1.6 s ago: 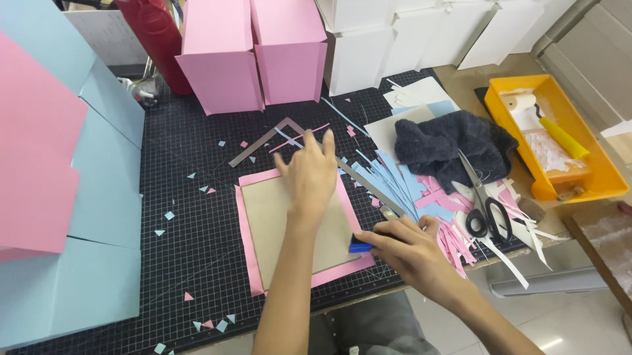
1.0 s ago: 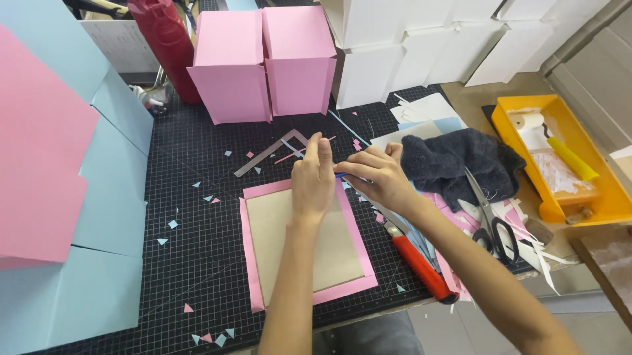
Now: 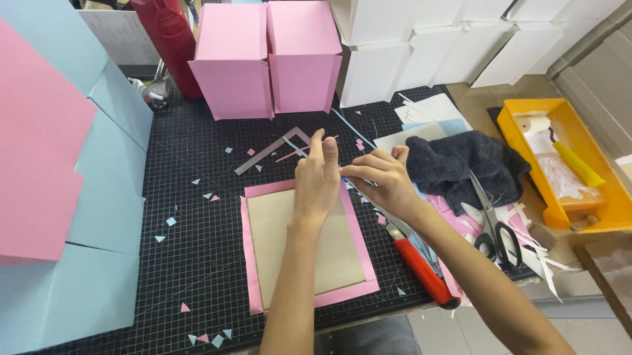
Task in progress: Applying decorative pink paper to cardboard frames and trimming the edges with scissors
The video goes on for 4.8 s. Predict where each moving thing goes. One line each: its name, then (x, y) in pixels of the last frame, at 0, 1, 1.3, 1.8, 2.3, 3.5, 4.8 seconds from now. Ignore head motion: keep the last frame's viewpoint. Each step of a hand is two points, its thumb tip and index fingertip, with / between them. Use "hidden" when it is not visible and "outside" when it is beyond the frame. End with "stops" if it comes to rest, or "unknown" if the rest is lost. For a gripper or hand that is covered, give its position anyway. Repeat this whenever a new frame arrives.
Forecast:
blue and black squeegee: (346, 175) (381, 274) (383, 277) (391, 285) (393, 258) (367, 173) (366, 243)
left hand: (331, 139)/(329, 134) (335, 149)/(336, 137) (337, 148)/(335, 136) (339, 149)/(336, 136) (341, 150)/(339, 137) (346, 147)/(342, 142) (342, 148)/(345, 142)
right hand: (347, 175)/(341, 172) (383, 275)/(373, 263) (394, 276)/(383, 278) (400, 291)/(384, 294) (382, 273)/(383, 260) (355, 189)/(369, 167) (373, 240)/(363, 224)

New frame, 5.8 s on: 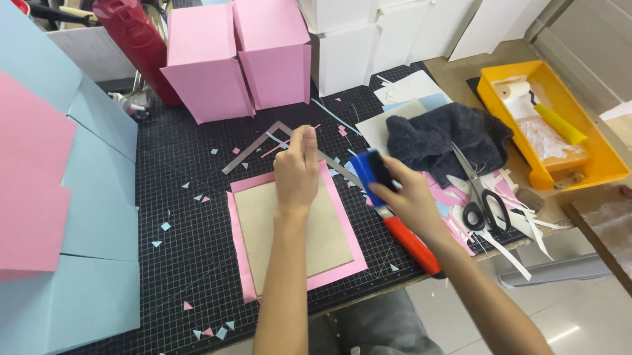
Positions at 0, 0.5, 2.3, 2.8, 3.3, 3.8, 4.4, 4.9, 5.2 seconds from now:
pink-edged cardboard box frame: (295, 232) (296, 231) hidden hidden (307, 218) (302, 225) (299, 226) (299, 238) (304, 239)
blue and black squeegee: (373, 177) (333, 155) hidden hidden (370, 215) (348, 175) (350, 195) (339, 167) (316, 169)
right hand: (368, 191)/(371, 156) (334, 175)/(321, 149) unknown

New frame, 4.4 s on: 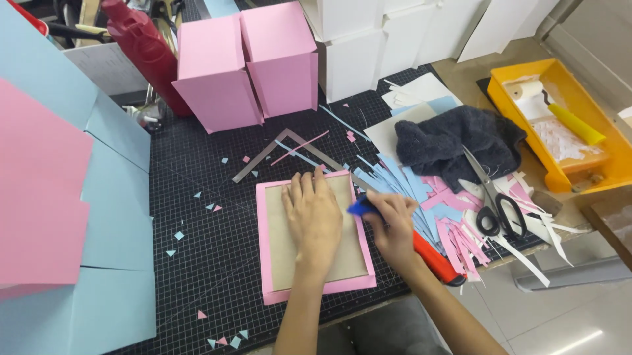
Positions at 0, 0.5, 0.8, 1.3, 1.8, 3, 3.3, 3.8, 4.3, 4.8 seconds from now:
pink-edged cardboard box frame: (315, 237) (316, 250) (321, 250) (318, 250) stops
blue and black squeegee: (365, 206) (355, 178) (331, 180) (347, 204) (369, 221) (378, 265) (353, 183) (351, 179) (366, 229) (390, 273)
left hand: (326, 188)/(318, 172) (356, 196)/(306, 183) (338, 215)/(301, 180) (319, 212)/(292, 177) (320, 212)/(292, 177) (331, 146)/(333, 141) (328, 148)/(333, 138) (337, 152)/(338, 137) stops
right hand: (362, 215)/(367, 193) (354, 180)/(352, 154) (330, 183)/(328, 158) (349, 210)/(347, 182) (364, 235)/(358, 206) (382, 263)/(369, 246) (356, 187)/(348, 177) (344, 181)/(338, 180) (367, 235)/(354, 212) (394, 272)/(392, 266)

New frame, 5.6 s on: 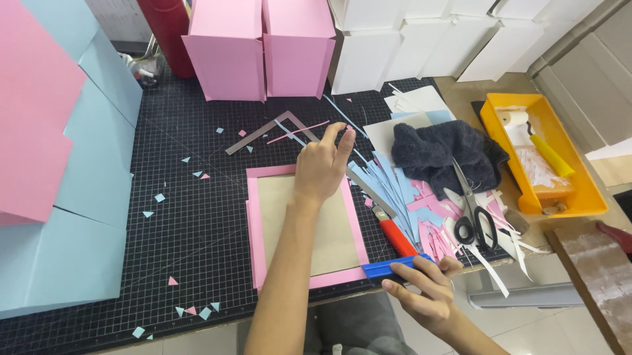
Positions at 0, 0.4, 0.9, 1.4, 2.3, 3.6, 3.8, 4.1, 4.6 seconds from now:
blue and black squeegee: (395, 267) (387, 254) (371, 261) (357, 195) (386, 226) (364, 157) (359, 141) (364, 130) (369, 210)
left hand: (350, 135)/(347, 127) (350, 135)/(347, 127) (352, 134)/(347, 130) (349, 134)/(348, 129) (348, 132)/(350, 133) (352, 134)/(349, 131) (352, 134)/(347, 131) (352, 133)/(346, 129) (360, 142)/(360, 139)
right hand: (399, 280)/(383, 283) (381, 259)/(380, 241) (373, 258)/(367, 257) (360, 203)/(356, 196) (370, 235)/(379, 216) (346, 171)/(366, 149) (340, 149)/(362, 130) (345, 140)/(370, 122) (381, 210)/(382, 193)

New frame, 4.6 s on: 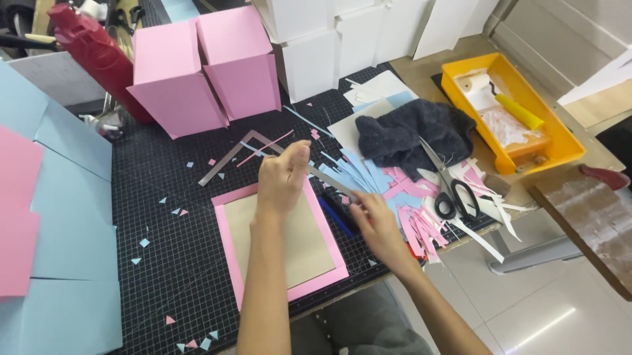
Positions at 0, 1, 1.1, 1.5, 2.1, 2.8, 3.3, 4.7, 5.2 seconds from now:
pink-edged cardboard box frame: (279, 244) (278, 234) (277, 232) (275, 231) (273, 231) (264, 239) (264, 243) (258, 246) (268, 249)
black-handled scissors: (447, 181) (406, 270) (396, 280) (393, 277) (394, 279) (285, 243) (274, 247) (391, 250) (396, 283)
left hand: (307, 150)/(313, 146) (316, 268)/(314, 267) (315, 266)/(315, 266) (315, 265)/(313, 263) (312, 265)/(313, 263) (308, 271)/(315, 265) (308, 278)/(316, 270) (263, 299)/(270, 294) (306, 279)/(305, 280)
right hand: (354, 207)/(353, 190) (407, 312)/(411, 256) (401, 323)/(398, 273) (396, 309)/(396, 271) (397, 313)/(394, 274) (315, 222)/(271, 240) (296, 221)/(258, 244) (387, 282)/(382, 228) (399, 323)/(397, 281)

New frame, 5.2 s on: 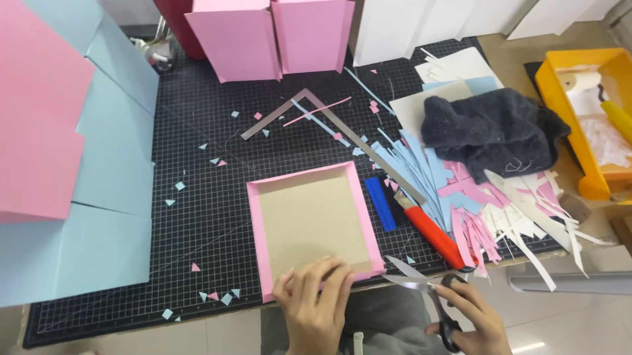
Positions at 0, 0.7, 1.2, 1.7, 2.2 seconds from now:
pink-edged cardboard box frame: (314, 229) (313, 230) (311, 230) (300, 236) (300, 240)
black-handled scissors: (433, 288) (430, 287) (432, 270) (315, 236) (298, 248)
left hand: (351, 272)/(349, 272) (347, 272)/(345, 273) (348, 275)/(346, 271) (338, 286)/(344, 277) (337, 282)/(343, 282)
right hand: (427, 329)/(436, 287) (433, 319)/(434, 288) (431, 307)/(434, 269) (374, 220)/(319, 231) (344, 223)/(303, 240)

